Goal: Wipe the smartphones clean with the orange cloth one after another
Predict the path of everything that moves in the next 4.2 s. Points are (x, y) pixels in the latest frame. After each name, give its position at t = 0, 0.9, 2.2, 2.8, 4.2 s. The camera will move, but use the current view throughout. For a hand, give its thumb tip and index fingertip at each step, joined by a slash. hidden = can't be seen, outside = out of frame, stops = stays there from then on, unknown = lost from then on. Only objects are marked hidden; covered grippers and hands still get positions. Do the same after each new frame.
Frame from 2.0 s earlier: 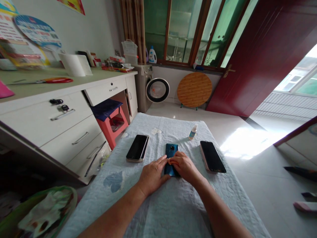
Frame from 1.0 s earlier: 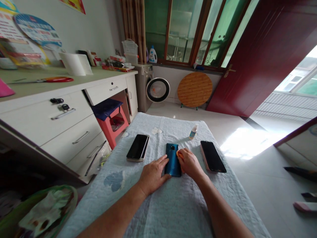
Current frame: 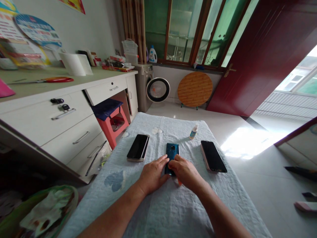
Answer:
orange cloth: (179, 182) (186, 182) (178, 183) hidden (182, 193)
left hand: (168, 176)/(170, 160) (169, 176)/(170, 160) (168, 167)/(171, 163) (165, 166)/(171, 161) (165, 170)/(171, 162)
right hand: (171, 167)/(171, 171) (180, 174)/(177, 177) (171, 170)/(169, 176) (166, 174)/(164, 177) (173, 173)/(172, 175)

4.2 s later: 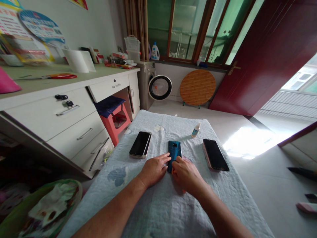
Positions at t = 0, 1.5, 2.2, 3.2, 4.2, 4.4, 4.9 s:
orange cloth: (183, 190) (188, 175) (177, 151) (179, 148) (180, 169) (180, 169) (193, 185)
left hand: (167, 167)/(172, 159) (169, 173)/(172, 159) (170, 173)/(172, 159) (170, 174)/(173, 158) (172, 172)/(171, 159) (172, 173)/(170, 160) (171, 169)/(171, 157)
right hand: (175, 170)/(174, 172) (184, 162)/(184, 165) (179, 153)/(175, 154) (183, 155)/(178, 152) (183, 168)/(179, 171) (183, 167)/(180, 171) (185, 167)/(183, 170)

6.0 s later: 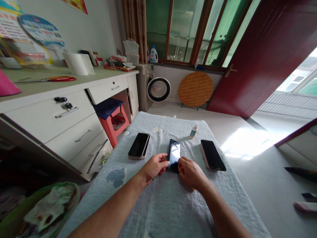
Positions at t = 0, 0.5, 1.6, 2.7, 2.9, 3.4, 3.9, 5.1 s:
orange cloth: (192, 188) (192, 188) hidden (196, 166) stops
left hand: (172, 163)/(170, 157) (172, 165)/(171, 161) (170, 160)/(168, 159) (165, 160)/(165, 154) (163, 159)/(165, 154) (172, 166)/(175, 156) (164, 160)/(166, 152) (163, 161)/(165, 151)
right hand: (182, 171)/(180, 170) (183, 169)/(180, 170) (188, 157)/(183, 158) (175, 163)/(173, 160) (173, 164)/(171, 159) (174, 161)/(174, 155) (182, 162)/(177, 156) (171, 164)/(176, 151)

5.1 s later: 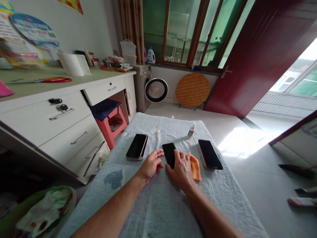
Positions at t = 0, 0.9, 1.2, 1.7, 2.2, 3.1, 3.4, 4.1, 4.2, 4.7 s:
blue-backed smartphone: (170, 155) (208, 150) (208, 151) (208, 152) (211, 153) stops
orange cloth: (195, 167) (195, 167) (195, 167) (195, 167) (195, 167) (188, 162) (184, 159) stops
black smartphone: (137, 145) (137, 145) (137, 145) (137, 145) (137, 145) (138, 145) (139, 145) (142, 145) (142, 145) (147, 146)
left hand: (161, 162)/(163, 152) (162, 160)/(161, 151) (162, 160)/(162, 152) (163, 160)/(162, 152) (160, 156)/(161, 152) (142, 149)/(132, 140) (142, 149)/(133, 139) (144, 151)/(136, 139) (144, 151)/(135, 139) (148, 152)/(142, 139)
right hand: (169, 164)/(174, 151) (206, 153)/(214, 144) (206, 154)/(214, 145) (205, 155)/(213, 146) (190, 155)/(187, 148) (189, 162)/(189, 156) (184, 159)/(183, 158) stops

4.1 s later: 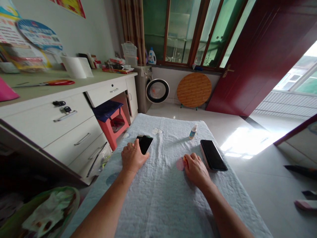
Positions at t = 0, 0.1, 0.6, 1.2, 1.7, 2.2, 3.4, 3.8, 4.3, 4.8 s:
orange cloth: (185, 161) (185, 161) (186, 161) (184, 165) (180, 158) (177, 157) (178, 153) (178, 160) (180, 177) (177, 157)
black smartphone: (143, 146) (144, 146) (149, 147) (166, 160) (172, 165) (174, 164) stops
left hand: (145, 152)/(137, 140) (145, 152)/(137, 141) (149, 153)/(144, 140) (167, 168)/(162, 154) (174, 185)/(173, 158) (173, 180)/(174, 166) (174, 180)/(174, 163) stops
right hand: (185, 160)/(185, 162) (185, 160)/(185, 162) (187, 161)/(186, 160) (182, 157)/(181, 157) (181, 157)/(179, 157) (178, 160)/(174, 159) (181, 155)/(177, 156) (180, 162)/(176, 164) (183, 178)/(178, 183) (179, 157)/(174, 160)

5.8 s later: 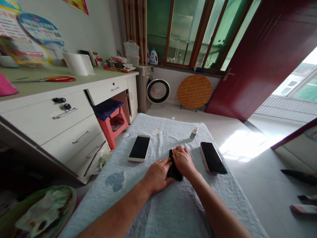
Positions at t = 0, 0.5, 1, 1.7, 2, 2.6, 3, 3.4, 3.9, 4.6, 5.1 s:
orange cloth: (173, 151) (172, 151) (177, 149) (182, 161) (185, 166) (189, 177) (184, 170) (174, 164) (180, 152) (170, 154) (175, 149)
right hand: (174, 154)/(173, 156) (174, 153)/(173, 155) (180, 151)/(176, 151) (182, 151)/(179, 152) (185, 156)/(181, 157) (186, 168)/(182, 171) (183, 160)/(179, 161) (177, 166)/(172, 170) (182, 153)/(178, 154) (171, 156)/(166, 157) (177, 152)/(172, 150)

